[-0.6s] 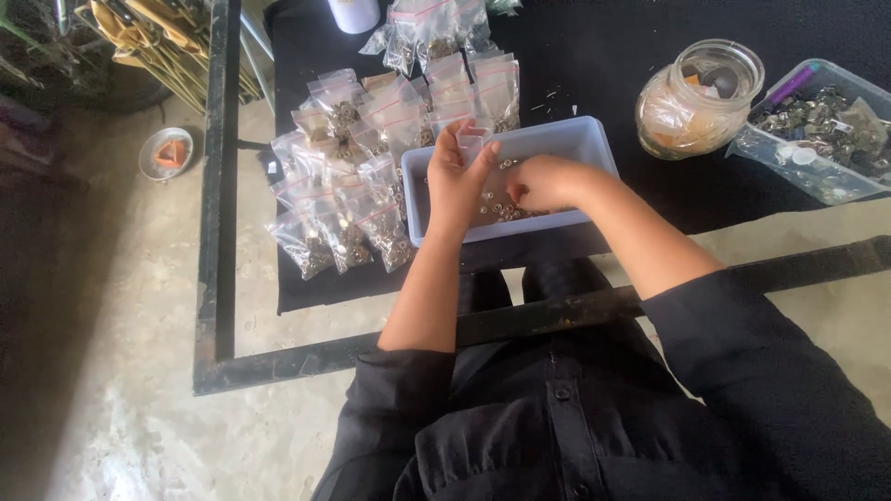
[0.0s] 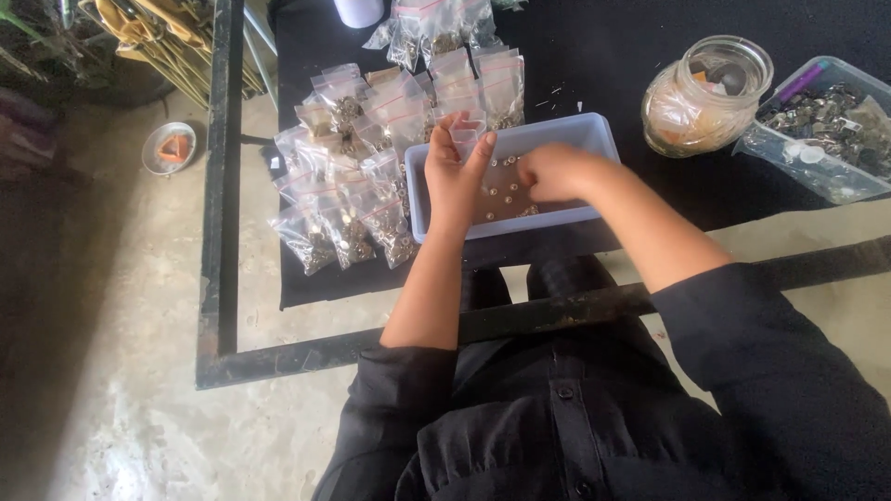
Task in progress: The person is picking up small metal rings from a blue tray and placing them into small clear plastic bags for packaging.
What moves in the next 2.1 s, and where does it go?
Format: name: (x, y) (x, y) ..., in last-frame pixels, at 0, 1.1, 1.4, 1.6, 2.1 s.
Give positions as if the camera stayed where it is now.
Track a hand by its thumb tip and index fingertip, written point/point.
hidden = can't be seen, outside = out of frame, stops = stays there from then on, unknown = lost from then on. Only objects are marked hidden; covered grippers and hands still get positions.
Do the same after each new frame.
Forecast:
small clear plastic zip bag: (466, 136) (449, 131) (433, 133) (439, 136) (448, 135)
bunch of small metal rings: (530, 206) (548, 188) (544, 192) (541, 194) (535, 199)
left hand: (488, 135)/(459, 115) (480, 133)/(446, 115) (456, 128)/(419, 113) (464, 129)/(426, 111) (474, 132)/(438, 114)
right hand: (535, 195)/(534, 192) (519, 160)/(514, 159) (472, 205)/(462, 201) (487, 195)/(486, 199) (547, 215)/(539, 192)

